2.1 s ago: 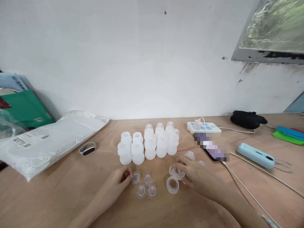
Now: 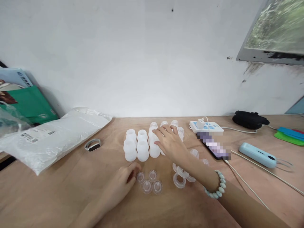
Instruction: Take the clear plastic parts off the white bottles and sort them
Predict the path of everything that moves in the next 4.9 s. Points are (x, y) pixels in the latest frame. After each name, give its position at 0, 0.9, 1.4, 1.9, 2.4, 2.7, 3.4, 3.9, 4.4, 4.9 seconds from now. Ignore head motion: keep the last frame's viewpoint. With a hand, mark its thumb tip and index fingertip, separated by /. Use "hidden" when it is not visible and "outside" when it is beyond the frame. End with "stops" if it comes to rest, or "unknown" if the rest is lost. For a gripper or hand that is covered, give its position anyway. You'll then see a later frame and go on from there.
white plastic bottle: (154, 148) (168, 175) (162, 173) (144, 186) (146, 170) (162, 170) (157, 174) (159, 175) (157, 158) (159, 160)
clear dome cap: (154, 131) (187, 154) (187, 156) (226, 141) (207, 164) stops
clear screw ring: hidden (181, 160) (179, 162) (159, 173) (158, 160) (176, 167) (171, 166) (173, 168) (171, 172) (168, 176)
clear silicone nipple: hidden hidden hidden (167, 165) (164, 155) (168, 158) (178, 164) (180, 167) (180, 173) (176, 178)
left hand: (132, 175)/(139, 176) (147, 174)/(155, 181) (166, 181)/(163, 159) (150, 197)/(148, 176) (151, 177)/(150, 161) (155, 175)/(163, 158) (160, 183)/(160, 175) (160, 183)/(161, 177) (158, 164)/(159, 153) (152, 172)/(155, 155)
right hand: (155, 139)/(153, 134) (187, 156)/(183, 147) (185, 158)/(185, 151) (222, 134)/(220, 143) (203, 151)/(205, 146) (173, 164)/(172, 166) (172, 183)/(167, 153) (172, 170)/(167, 160) (172, 181)/(164, 173) (166, 187)/(160, 175)

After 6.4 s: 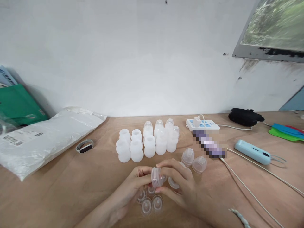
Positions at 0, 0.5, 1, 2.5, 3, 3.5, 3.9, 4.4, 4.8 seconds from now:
white plastic bottle: (148, 132) (148, 132) (148, 132) (148, 132) (149, 118) (149, 184) (146, 188) (135, 176) (136, 177)
clear dome cap: (148, 125) (148, 125) (148, 125) (148, 125) (163, 103) (177, 169) (180, 174) (230, 131) (201, 165)
clear screw ring: (156, 177) (169, 181) (184, 162) (186, 193) stops
clear screw ring: hidden hidden hidden hidden (158, 108) (168, 173) (171, 179) (152, 164) (155, 164)
clear silicone nipple: (162, 178) (156, 183) (145, 173) (144, 184) stops
left hand: (164, 176)/(164, 181) (165, 175)/(160, 188) (144, 175)/(142, 178) (135, 178)/(145, 176) (138, 172)/(142, 166) (151, 195)/(150, 174) (150, 200)/(149, 179) (134, 181)/(133, 172) (138, 182)/(136, 172)
right hand: (157, 189)/(156, 174) (169, 191)/(167, 167) (184, 166)/(175, 159) (153, 127)/(150, 125) (159, 105)/(160, 102) (169, 168)/(170, 169) (169, 171)/(174, 178) (217, 130)/(219, 132) (202, 152)/(202, 143)

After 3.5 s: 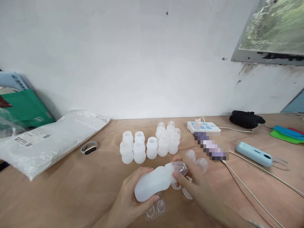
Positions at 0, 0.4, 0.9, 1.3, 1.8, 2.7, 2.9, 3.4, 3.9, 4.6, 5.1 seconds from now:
white plastic bottle: (152, 184) (150, 188) (139, 176) (140, 177) (147, 183) (146, 179) (142, 173) (156, 160) (152, 156) (152, 151) (152, 151)
clear dome cap: (180, 169) (182, 173) (228, 133) (202, 164) stops
clear screw ring: (171, 173) (173, 178) (155, 165) (157, 165) (166, 174) (166, 172) (172, 159) (175, 164) (158, 153) (155, 176) (155, 185)
clear silicone nipple: hidden hidden (162, 159) (164, 159) (167, 163) (172, 170) (180, 159) (184, 165) (173, 169) (158, 176) (162, 184)
left hand: (155, 195)/(153, 174) (154, 199)/(152, 179) (138, 181)/(137, 172) (142, 182)/(140, 173) (149, 191)/(148, 176) (146, 184)/(144, 177) (140, 178)/(141, 171) (138, 175)/(136, 156) (135, 170)/(138, 162) (155, 175)/(157, 184) (163, 179)/(160, 193)
right hand: (172, 168)/(172, 169) (172, 171)/(177, 178) (217, 132)/(219, 134) (204, 153)/(203, 144) (159, 166)/(165, 176) (162, 178)/(158, 166) (170, 168)/(166, 151) (170, 171)/(168, 162) (152, 160)/(154, 156) (157, 187)/(155, 178) (156, 197)/(155, 177)

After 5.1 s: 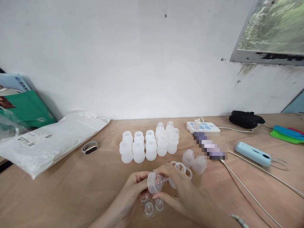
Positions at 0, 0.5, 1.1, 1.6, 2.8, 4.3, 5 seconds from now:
white plastic bottle: (162, 147) (162, 147) (162, 147) (162, 147) (162, 147) (129, 190) (160, 176)
clear dome cap: (162, 134) (162, 134) (162, 134) (162, 134) (162, 134) (197, 149) (196, 152)
clear screw ring: (153, 183) (166, 177) (191, 170) (185, 180) stops
clear screw ring: hidden hidden hidden hidden hidden (143, 164) (172, 168)
clear silicone nipple: (160, 182) (159, 182) (138, 164) (141, 170) (135, 197) stops
clear silicone nipple: hidden hidden hidden hidden hidden (148, 156) (178, 164)
left hand: (161, 177)/(158, 191) (166, 168)/(155, 187) (136, 163)/(134, 169) (141, 168)/(140, 176) (136, 182)/(136, 184) (137, 183)/(147, 171) (158, 180)/(164, 164)
right hand: (154, 194)/(153, 176) (164, 191)/(161, 167) (193, 173)/(185, 163) (189, 190)/(185, 180) (165, 136)/(162, 133) (200, 151)/(195, 148) (165, 164)/(168, 163)

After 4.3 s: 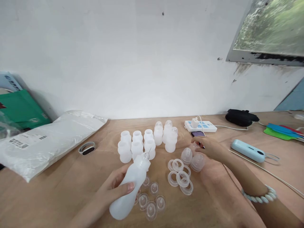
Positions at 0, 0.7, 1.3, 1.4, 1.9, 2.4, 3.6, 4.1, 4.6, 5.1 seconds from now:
white plastic bottle: (128, 190) (159, 175) (160, 171) (161, 173) (158, 170) (159, 164) (159, 143) stops
clear screw ring: (142, 163) (170, 166) (172, 165) (174, 167) (177, 161) (177, 167) (159, 159) (160, 167) (199, 135) (186, 158)
clear silicone nipple: (147, 155) (176, 162) (179, 163) (179, 163) (182, 159) (184, 168) (165, 159) (165, 168) (155, 158) (136, 175)
left hand: (136, 183)/(146, 171) (157, 179)/(162, 162) (169, 182)/(163, 172) (169, 186)/(165, 176) (165, 181)/(163, 172) (166, 175)/(162, 159) (161, 157)/(164, 166) (166, 166)/(165, 170) (155, 154)/(154, 161) (131, 171)/(135, 177)
right hand: (197, 149)/(193, 146) (163, 163)/(167, 162) (173, 178)/(164, 152) (174, 158)/(166, 158) (174, 169)/(170, 157) (174, 170)/(172, 167) (162, 169)/(162, 159) (157, 179)/(157, 160) (197, 139)/(195, 129) (189, 161)/(180, 157)

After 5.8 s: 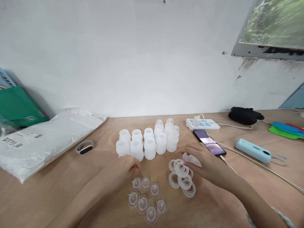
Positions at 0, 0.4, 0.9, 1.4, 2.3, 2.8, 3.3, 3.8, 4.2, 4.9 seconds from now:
white plastic bottle: (159, 131) (159, 131) (154, 137) (162, 195) (151, 177) (153, 173) (157, 178) (157, 174) (155, 170) (153, 165)
clear dome cap: (159, 124) (160, 123) (181, 121) (179, 171) (205, 137) (201, 143) (197, 150) (197, 150) (197, 150) hidden
clear screw ring: hidden hidden (172, 126) (173, 182) (161, 162) (164, 162) (168, 172) (165, 170) (166, 166) (178, 163)
clear silicone nipple: hidden hidden hidden hidden (167, 154) (170, 156) (175, 169) (173, 168) (173, 163) (185, 161)
left hand: (135, 172)/(136, 182) (141, 162)/(135, 176) (148, 158)/(137, 129) (171, 216)/(169, 203) (164, 184)/(158, 180) (160, 180)/(157, 168) (154, 181)/(162, 166) (149, 178)/(156, 165) (151, 174)/(156, 159) (156, 171)/(156, 155)
right hand: (186, 159)/(178, 156) (159, 122)/(160, 121) (179, 119)/(182, 121) (166, 170)/(173, 177) (199, 136)/(200, 135) (184, 148)/(182, 147) (164, 172)/(166, 172) (166, 176)/(160, 162) (168, 172)/(164, 159) (175, 169)/(172, 147)

